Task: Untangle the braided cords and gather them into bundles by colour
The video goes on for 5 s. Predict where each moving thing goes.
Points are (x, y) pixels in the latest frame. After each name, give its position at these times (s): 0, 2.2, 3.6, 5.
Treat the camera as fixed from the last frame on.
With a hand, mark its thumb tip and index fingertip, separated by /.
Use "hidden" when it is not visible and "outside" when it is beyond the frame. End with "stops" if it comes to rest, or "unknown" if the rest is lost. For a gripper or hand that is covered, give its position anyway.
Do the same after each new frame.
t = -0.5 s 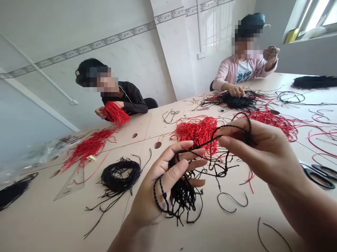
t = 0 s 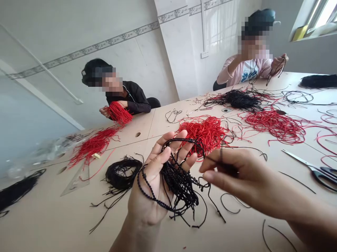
tangle of black braided cords: (178, 182) (156, 164) (179, 192) (151, 189)
gathered bundle of black braided cords: (221, 172) (286, 155) (229, 172) (193, 182)
left hand: (171, 148)/(171, 134) (151, 132)/(159, 128) (175, 171)/(185, 159) (118, 145)/(124, 134)
right hand: (200, 171)/(204, 178) (300, 95)/(272, 120) (204, 148)/(193, 147) (179, 211)/(172, 201)

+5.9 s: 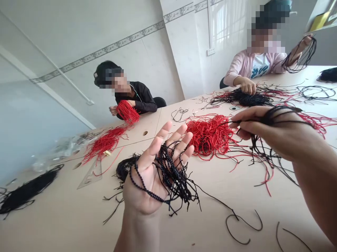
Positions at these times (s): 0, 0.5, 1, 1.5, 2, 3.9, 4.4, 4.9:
tangle of black braided cords: (171, 175) (191, 180) (191, 179) (192, 178) (188, 179) (154, 182) (166, 223) (162, 190)
gathered bundle of black braided cords: (266, 130) (225, 170) (240, 160) (231, 168) (226, 169) (250, 149) (205, 174) (219, 159)
left hand: (161, 138)/(165, 122) (181, 143)/(187, 127) (167, 138)/(182, 125) (172, 141)/(185, 127) (166, 141)/(178, 128) (118, 137)/(120, 131) unknown
right hand: (236, 123)/(234, 120) (194, 192)/(200, 183) (221, 145)/(219, 139) (210, 168)/(214, 160) (201, 187)/(206, 173) (238, 120)/(240, 119) (191, 209)/(181, 197) (199, 166)/(204, 168)

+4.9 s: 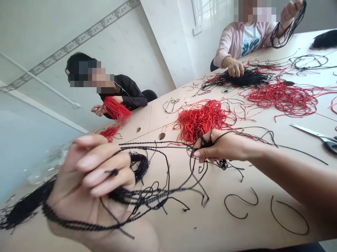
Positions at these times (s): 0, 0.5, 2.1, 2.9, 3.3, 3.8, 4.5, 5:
tangle of black braided cords: (150, 189) (148, 166) (135, 169) (169, 157) (158, 155) (150, 168) (140, 180) (155, 159)
gathered bundle of black braided cords: (211, 147) (269, 104) (275, 97) (227, 145) (283, 107) (262, 116) (201, 176) (275, 106)
left hand: (89, 141)/(79, 138) (135, 131)/(142, 125) (104, 134)/(116, 124) (174, 151)/(167, 119) (146, 134)/(142, 120) (120, 141)/(108, 132) (138, 145)/(124, 142) (148, 135)/(148, 116)
right hand: (191, 157)/(197, 158) (282, 44)/(295, 50) (264, 66)/(258, 84) (209, 128)/(214, 128) (312, 23)/(316, 46) (248, 75)/(257, 66) (182, 168)/(187, 158) (281, 70)/(294, 54)

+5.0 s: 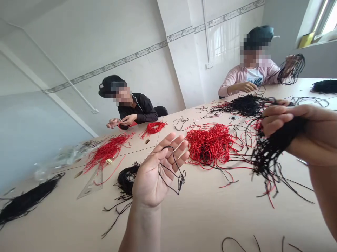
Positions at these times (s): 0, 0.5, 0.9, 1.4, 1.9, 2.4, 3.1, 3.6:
tangle of black braided cords: (173, 170) (181, 168) (199, 175) (181, 164) (190, 152) (172, 155) hidden hidden
gathered bundle of black braided cords: (276, 140) (284, 139) (247, 169) (221, 188) (229, 163) (236, 153) (231, 160) (236, 163)
left hand: (169, 149)/(173, 134) (171, 144)/(180, 135) (188, 153)/(196, 144) (167, 145)/(172, 136) (178, 142)/(186, 139) (154, 147)/(152, 144) (203, 168)/(204, 161) (189, 158)/(191, 166)
right hand: (278, 115)/(287, 105) (274, 107)/(291, 103) (225, 148)/(226, 140) (197, 163)/(200, 162) (209, 151)/(212, 143) (216, 148)/(216, 141) (214, 164)/(208, 161) (217, 166)/(212, 160)

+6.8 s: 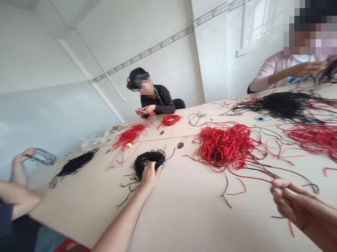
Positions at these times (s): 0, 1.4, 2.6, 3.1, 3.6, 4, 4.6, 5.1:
long black braided cord: hidden hidden (234, 136) (224, 168) (212, 204) stops
red braided cord: hidden hidden (201, 152) (195, 142) (206, 206) stops
small bunch of black braided cords: hidden hidden hidden hidden hidden (216, 163) (181, 147) (184, 152)
left hand: (160, 167)/(158, 162) (216, 148)/(213, 144) (198, 145)/(195, 148) (183, 131)/(180, 136) (196, 156)/(195, 164) (222, 169)/(219, 171) (166, 138)/(175, 148) (171, 142)/(182, 148)
right hand: (282, 192)/(274, 186) (249, 232)/(234, 218) (258, 117)/(250, 125) unknown

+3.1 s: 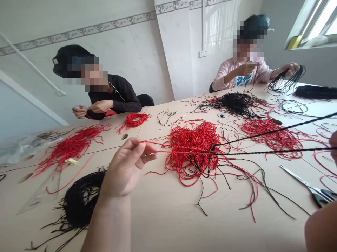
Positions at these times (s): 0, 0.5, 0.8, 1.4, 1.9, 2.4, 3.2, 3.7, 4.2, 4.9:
long black braided cord: (201, 183) (191, 234) stops
red braided cord: (166, 149) (183, 224) stops
small bunch of black braided cords: hidden hidden (190, 167) (139, 179) (144, 192) (154, 179) (169, 189) (140, 212) (102, 242) (153, 191)
left hand: (147, 144)/(143, 148) (167, 178)/(167, 182) (196, 173)/(193, 177) (103, 178)/(123, 191) (116, 180)/(140, 183) (143, 152)/(153, 166) (164, 158)/(165, 172) unknown

